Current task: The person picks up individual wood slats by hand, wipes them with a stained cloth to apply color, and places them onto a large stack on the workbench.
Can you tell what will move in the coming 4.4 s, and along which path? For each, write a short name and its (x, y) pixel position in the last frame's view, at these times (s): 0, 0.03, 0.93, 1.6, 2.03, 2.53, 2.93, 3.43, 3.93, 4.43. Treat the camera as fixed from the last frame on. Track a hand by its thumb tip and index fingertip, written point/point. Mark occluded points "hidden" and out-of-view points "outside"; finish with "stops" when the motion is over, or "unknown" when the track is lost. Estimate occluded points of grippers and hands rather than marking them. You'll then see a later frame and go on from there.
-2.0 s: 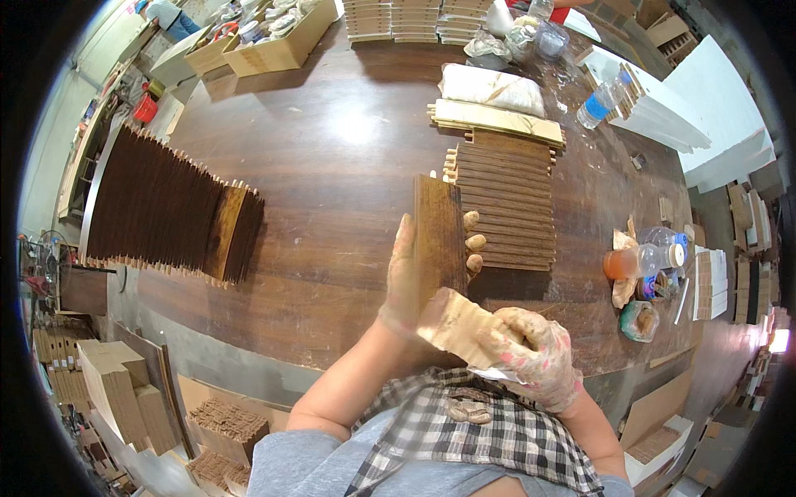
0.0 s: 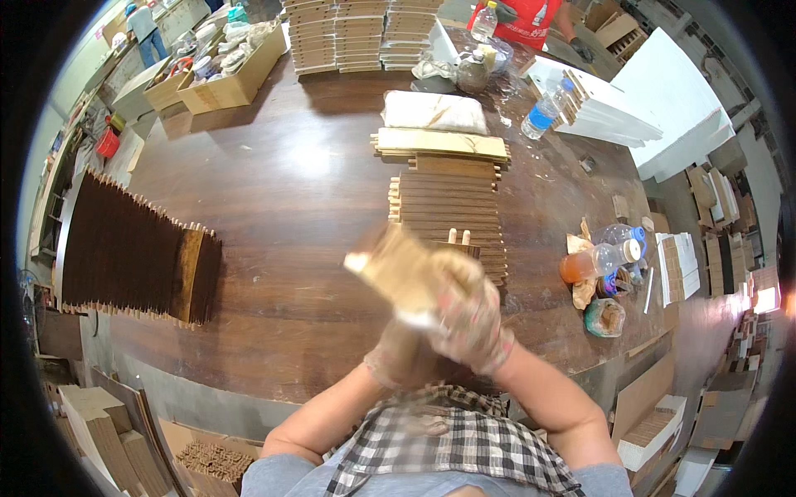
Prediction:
stained yellow sponge pad with white cloth: (400, 278) (411, 253) (488, 266) (460, 296) (506, 295) (539, 312) (531, 331) (500, 336) (457, 357) (456, 357)
brown wood slat with dowel ends: (448, 267) (432, 333) (370, 275) (188, 271) (181, 274) stops
brown wood slat with dowel ends: (445, 287) (445, 287) (445, 287) (445, 287) (445, 287) (469, 319) (468, 322) (440, 322) (405, 298) (402, 285)
left hand: (426, 306)/(463, 297) (425, 298)/(463, 295) (344, 245)/(388, 239) (202, 274)/(185, 249) (285, 271)/(273, 238) (443, 343)/(450, 304) (439, 346)/(430, 291) (419, 340)/(411, 284) (373, 254)/(413, 258) (366, 250)/(415, 248)
right hand: (416, 310)/(422, 269) (427, 287)/(440, 243) (474, 320)/(518, 245) (463, 320)/(481, 274) (506, 317)/(526, 275) (534, 333)/(556, 297) (527, 355)/(545, 318) (509, 364)/(515, 323) (466, 390)/(469, 360) (477, 385)/(478, 360)

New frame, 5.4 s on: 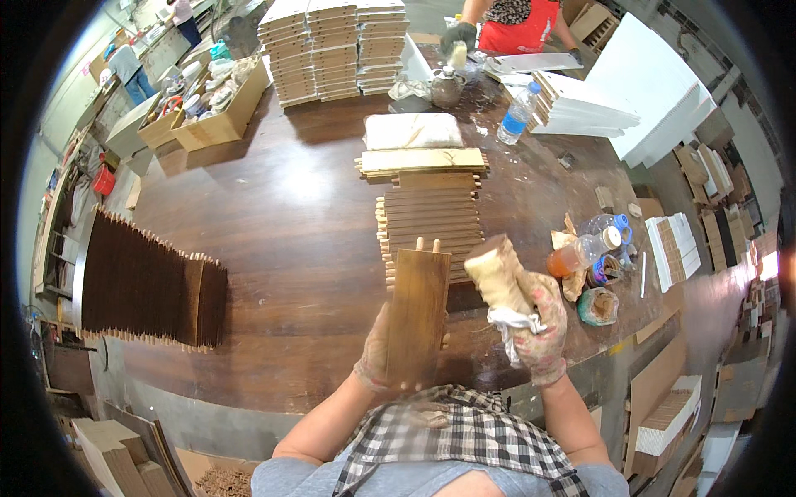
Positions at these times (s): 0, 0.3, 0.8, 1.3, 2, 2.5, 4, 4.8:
stained yellow sponge pad with white cloth: (501, 288) (507, 279) (481, 290) (456, 300) (536, 249) (479, 343) (440, 278) (485, 161)
brown wood slat with dowel ends: (417, 317) (422, 322) (429, 320) (435, 343) (398, 305) (390, 293) (421, 318) (450, 335)
left hand: (383, 298)/(432, 299) (391, 306)/(433, 310) (462, 365)/(438, 300) (419, 313)/(451, 310) (383, 291)/(402, 275) (344, 265)/(400, 251) (390, 281)/(448, 289) (414, 301)/(461, 306)
right hand: (495, 319)/(511, 278) (506, 307)/(521, 268) (480, 327)/(499, 284) (463, 328)/(479, 293) (533, 270)/(552, 227) (495, 372)/(493, 348) (467, 299)/(451, 269) (480, 186)/(493, 155)

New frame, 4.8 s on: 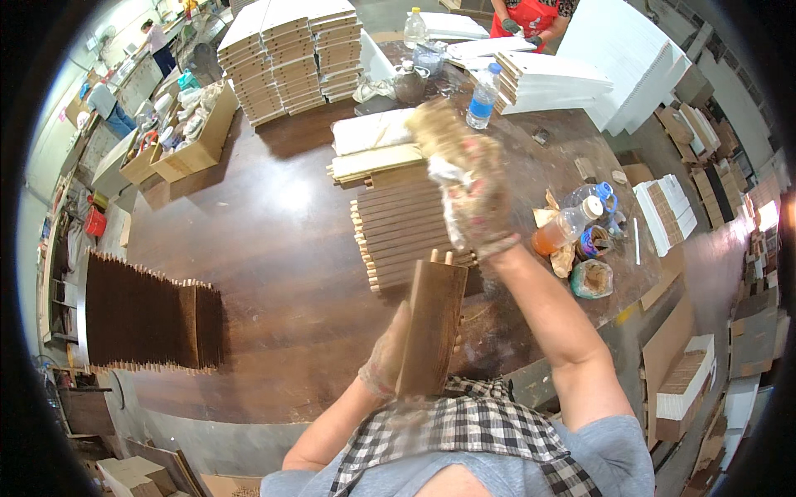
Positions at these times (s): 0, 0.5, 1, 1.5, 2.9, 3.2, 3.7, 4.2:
stained yellow sponge pad with white cloth: (444, 149) (326, 355) (430, 282) (423, 286) (419, 312) (418, 321) (420, 321) (442, 292)
brown wood slat with dowel ends: (430, 328) (383, 273) (233, 318) (186, 320) stops
brown wood slat with dowel ends: (428, 273) (428, 273) (428, 273) hidden hidden hidden hidden (383, 287)
left hand: (394, 297)/(444, 297) (357, 258)/(397, 254) (245, 307)/(207, 282) (192, 314)/(161, 294) (206, 360)/(178, 373) (214, 356)/(178, 360) (215, 344)/(188, 337) (361, 333)/(371, 302)
right hand: (444, 175)/(449, 142) (360, 369)/(350, 337) (438, 309)/(449, 257) (430, 304)/(435, 266) (433, 320)/(430, 290) (425, 332)/(426, 299) (429, 340)/(430, 297) (462, 303)/(443, 267)

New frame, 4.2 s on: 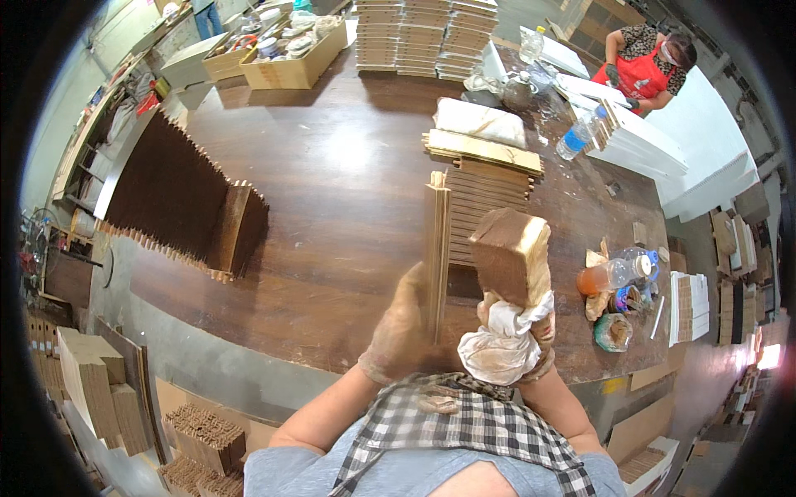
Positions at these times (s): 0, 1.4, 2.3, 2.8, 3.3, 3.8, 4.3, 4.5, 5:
stained yellow sponge pad with white cloth: (510, 283) (539, 249) (484, 349) (556, 294) (550, 177) (479, 293) (509, 275) (500, 275) (501, 277)
brown wood slat with dowel ends: (437, 263) (442, 300) (429, 265) (434, 266) (459, 302) (415, 237) (283, 218) (230, 215) (224, 213)
left hand: (427, 292)/(436, 270) (444, 313)/(442, 262) (429, 268)/(428, 234) (434, 278)/(428, 235) (464, 315)/(465, 271) (412, 255)/(415, 229) (313, 246)/(270, 198) (243, 241)/(215, 206) (234, 240)/(221, 212)
right hand: (527, 298)/(516, 262) (533, 279)/(554, 246) (500, 376)/(500, 347) (545, 324)/(576, 274) (535, 199)/(579, 168) (469, 336)/(505, 288) (508, 305)/(546, 259) (500, 301)/(533, 257) (505, 300)/(529, 261)

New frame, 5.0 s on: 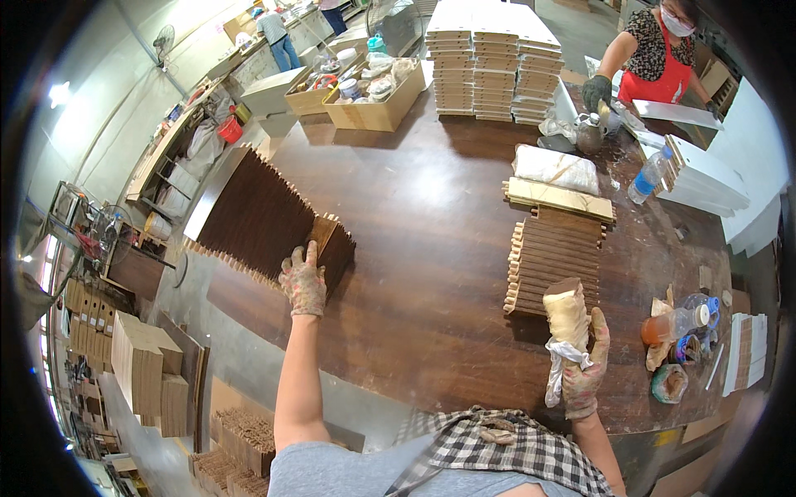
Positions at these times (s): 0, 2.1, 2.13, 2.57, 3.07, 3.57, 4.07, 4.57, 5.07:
stained yellow sponge pad with white cloth: (567, 327) (550, 362) (552, 358) (577, 322) (544, 375) (485, 332) (549, 260) (499, 285) (618, 288)
brown wood slat with dowel ends: (537, 312) (504, 331) (506, 331) (514, 334) (513, 312) (539, 315) (527, 354) (532, 318) (511, 329)
left hand: (319, 270)/(309, 244) (508, 323)/(505, 289) (508, 323)/(507, 290) (518, 325)/(516, 293) (509, 299)/(512, 272) (539, 346)/(543, 316) (520, 307)/(550, 310) (508, 309)/(526, 305) (496, 302)/(522, 295)
right hand: (568, 350)/(594, 312) (554, 393)/(560, 362) (558, 387)/(564, 357) (580, 353)/(590, 323) (551, 408)/(556, 382) (503, 359)/(507, 336) (544, 289)/(568, 250) (508, 316)/(520, 282) (612, 303)/(643, 273)

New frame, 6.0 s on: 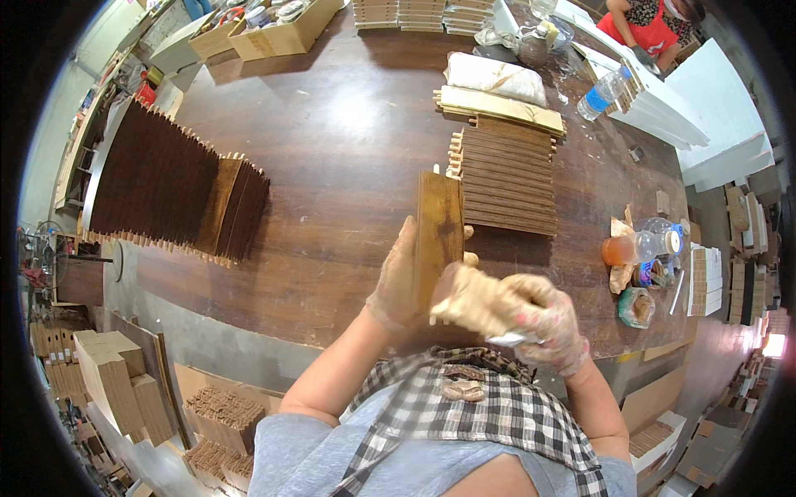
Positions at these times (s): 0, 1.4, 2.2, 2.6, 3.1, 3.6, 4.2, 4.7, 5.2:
stained yellow sponge pad with white cloth: (476, 306) (445, 186) (490, 290) (542, 219) (523, 215) (548, 205) (567, 155) (548, 239) (491, 242)
brown wood slat with dowel ends: (439, 242) (472, 259) (434, 205) (454, 240) (462, 248) (458, 257) (459, 261) (455, 267) (466, 286)
left hand: (405, 216)/(459, 220) (435, 223)/(486, 227) (399, 185)/(453, 182) (419, 222)/(475, 224) (450, 230)/(484, 222) (421, 227)/(487, 236) (434, 238)/(480, 241) (415, 228)/(476, 226) (434, 237)/(482, 215)
right hand: (501, 334)/(490, 304) (446, 227)/(470, 177) (512, 312)/(503, 297) (536, 261)/(566, 211) (521, 253)/(541, 207) (538, 244)/(574, 202) (559, 184)/(596, 142) (548, 276)/(571, 225) (506, 287)/(523, 232)

